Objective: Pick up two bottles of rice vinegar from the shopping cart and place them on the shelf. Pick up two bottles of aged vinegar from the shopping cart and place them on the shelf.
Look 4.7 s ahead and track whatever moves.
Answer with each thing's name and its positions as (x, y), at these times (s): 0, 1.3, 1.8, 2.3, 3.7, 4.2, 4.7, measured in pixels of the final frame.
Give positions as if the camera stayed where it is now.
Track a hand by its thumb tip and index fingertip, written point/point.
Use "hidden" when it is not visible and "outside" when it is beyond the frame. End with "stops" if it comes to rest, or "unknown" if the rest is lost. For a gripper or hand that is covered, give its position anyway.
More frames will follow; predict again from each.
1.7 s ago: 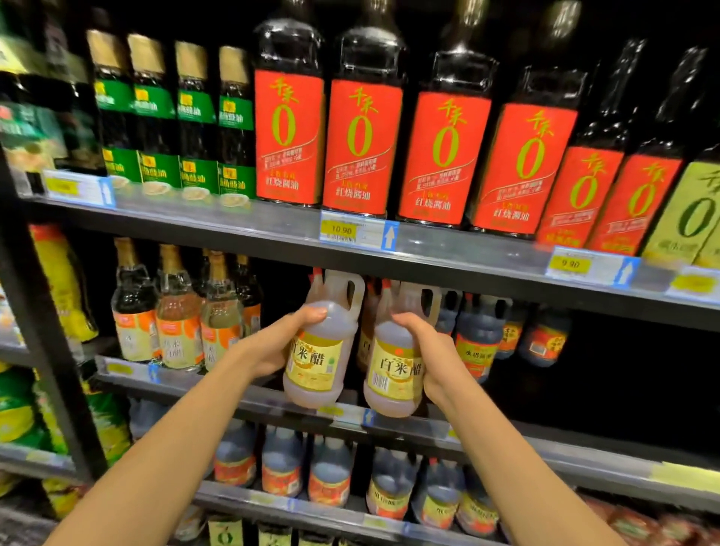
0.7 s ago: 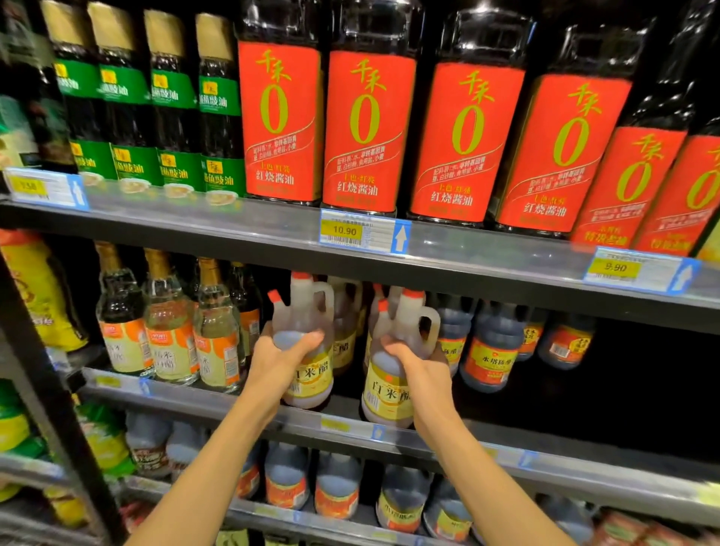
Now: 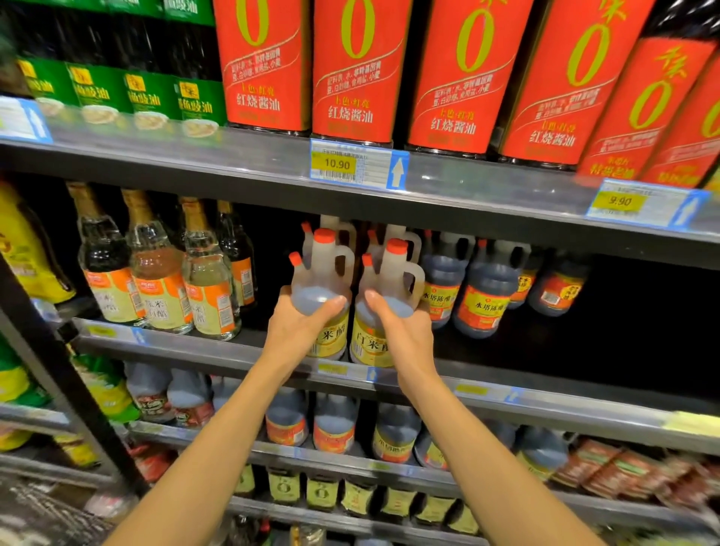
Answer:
pale rice vinegar jug with yellow label: (321, 298) (314, 312) stops
pale rice vinegar jug with yellow label: (382, 308) (382, 324) stops
left hand: (345, 302)/(325, 299) (220, 462)/(207, 388) outside outside outside outside outside
right hand: (369, 294)/(377, 309) (262, 451)/(313, 397) outside/(52, 466) outside outside outside outside

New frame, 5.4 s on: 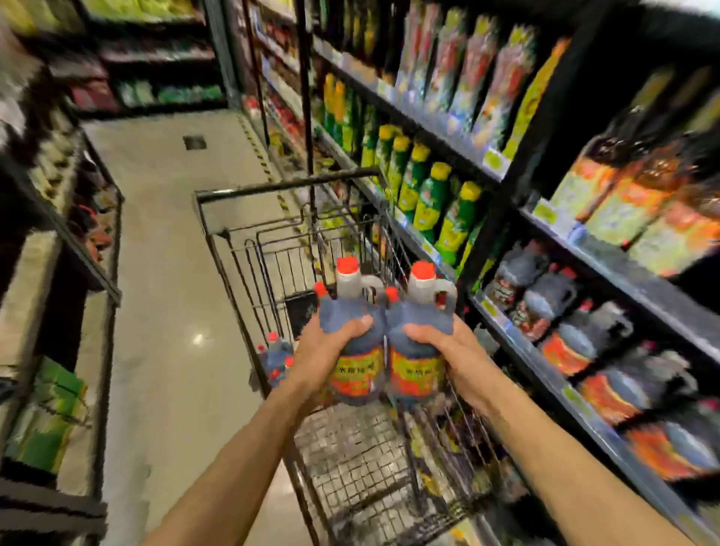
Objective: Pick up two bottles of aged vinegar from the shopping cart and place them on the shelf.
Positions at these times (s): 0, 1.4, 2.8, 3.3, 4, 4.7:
dark aged vinegar jug with yellow-orange label: (352, 338) outside outside outside stops
dark aged vinegar jug with yellow-orange label: (419, 338) hidden outside outside outside outside

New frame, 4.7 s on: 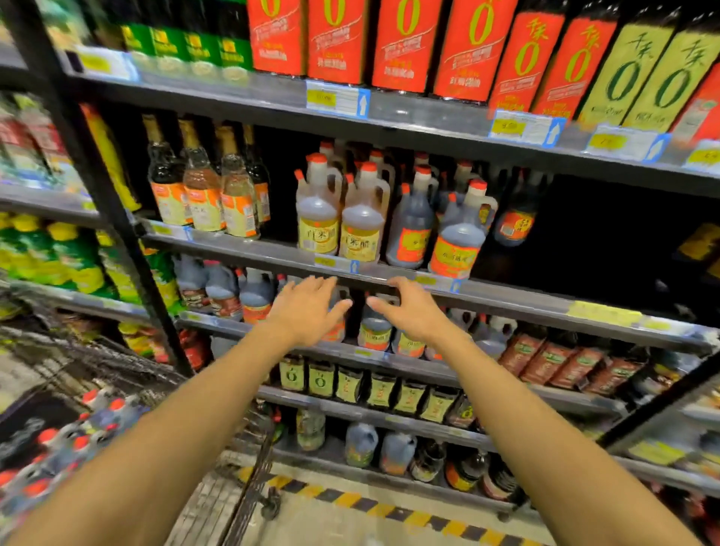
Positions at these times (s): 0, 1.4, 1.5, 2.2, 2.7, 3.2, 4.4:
dark aged vinegar jug with round yellow emblem: hidden hidden hidden (29, 544) (100, 516) (107, 510) (78, 513)
dark aged vinegar jug with round yellow emblem: hidden (28, 487) (28, 487) (55, 508) (114, 478) (127, 465) (103, 459)
left hand: (350, 298)/(332, 273) outside outside (36, 540)/(15, 540) (96, 508)/(83, 504) (121, 498)/(94, 515) (76, 495)/(72, 502)
right hand: (367, 298)/(388, 281) (45, 443)/(47, 421) (40, 472)/(36, 449) (77, 497)/(71, 491) (116, 472)/(114, 464) (134, 474)/(126, 458) (90, 465)/(89, 457)

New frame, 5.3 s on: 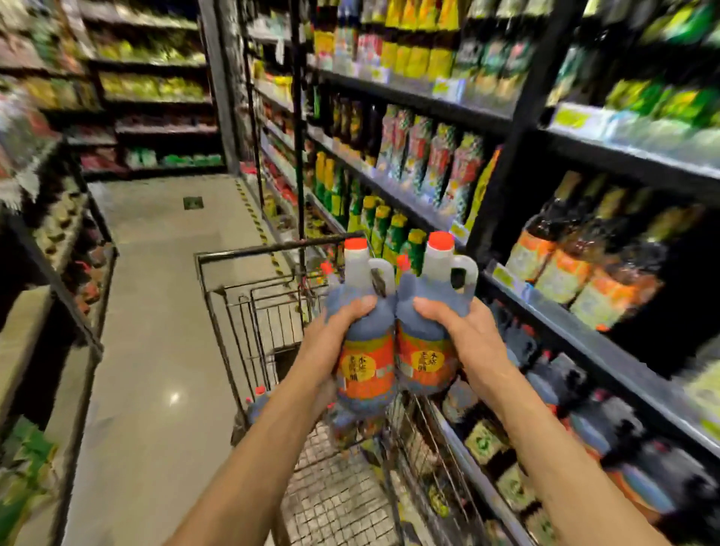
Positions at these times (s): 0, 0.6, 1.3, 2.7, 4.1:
dark aged vinegar jug with round yellow emblem: (362, 332) outside hidden outside outside
dark aged vinegar jug with round yellow emblem: (431, 319) outside hidden hidden outside
left hand: (374, 306)/(375, 306) outside unknown
right hand: (416, 302)/(417, 287) outside unknown

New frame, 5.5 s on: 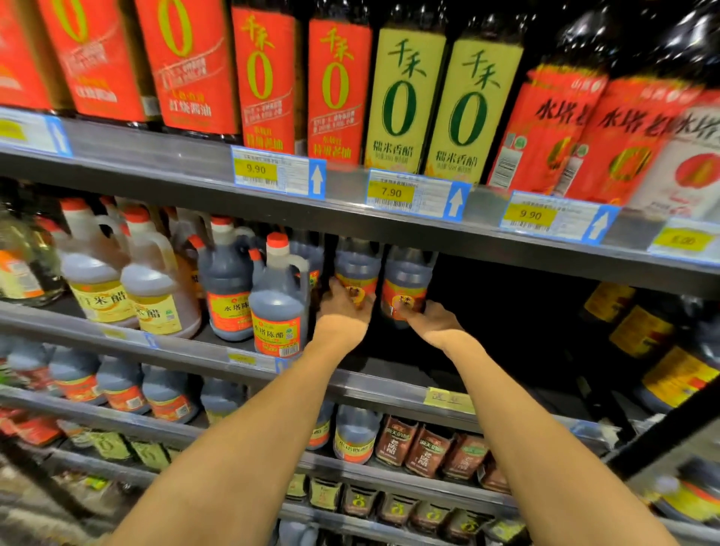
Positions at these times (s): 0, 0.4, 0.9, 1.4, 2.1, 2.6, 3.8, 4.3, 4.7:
left hand: (368, 295)/(333, 283) (348, 374)/(333, 333) outside outside outside outside outside outside outside
right hand: (394, 298)/(415, 306) (371, 359)/(405, 336) (53, 513)/(157, 440) outside outside outside outside outside outside

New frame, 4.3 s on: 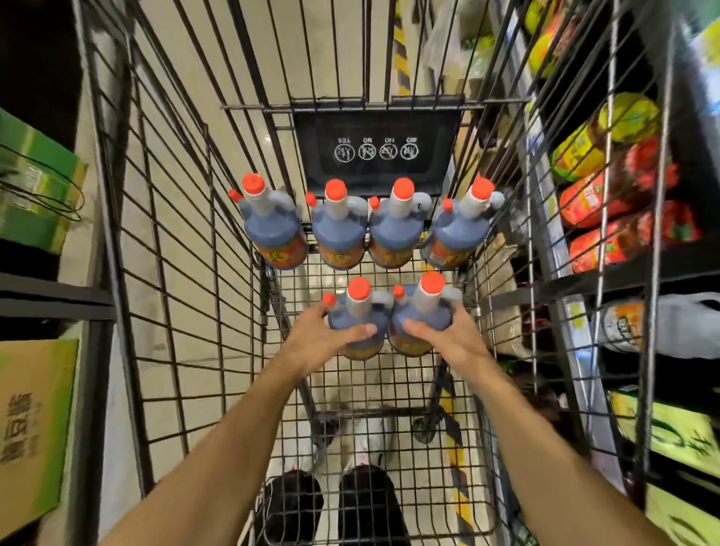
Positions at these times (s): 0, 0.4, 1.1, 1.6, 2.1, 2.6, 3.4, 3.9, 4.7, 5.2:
dark aged vinegar jug with round yellow emblem: (421, 315) (429, 327) hidden hidden hidden hidden hidden hidden hidden hidden
left hand: (372, 331)/(354, 309) (378, 317)/(361, 302) unknown
right hand: (400, 326)/(420, 301) (412, 317)/(424, 294) unknown

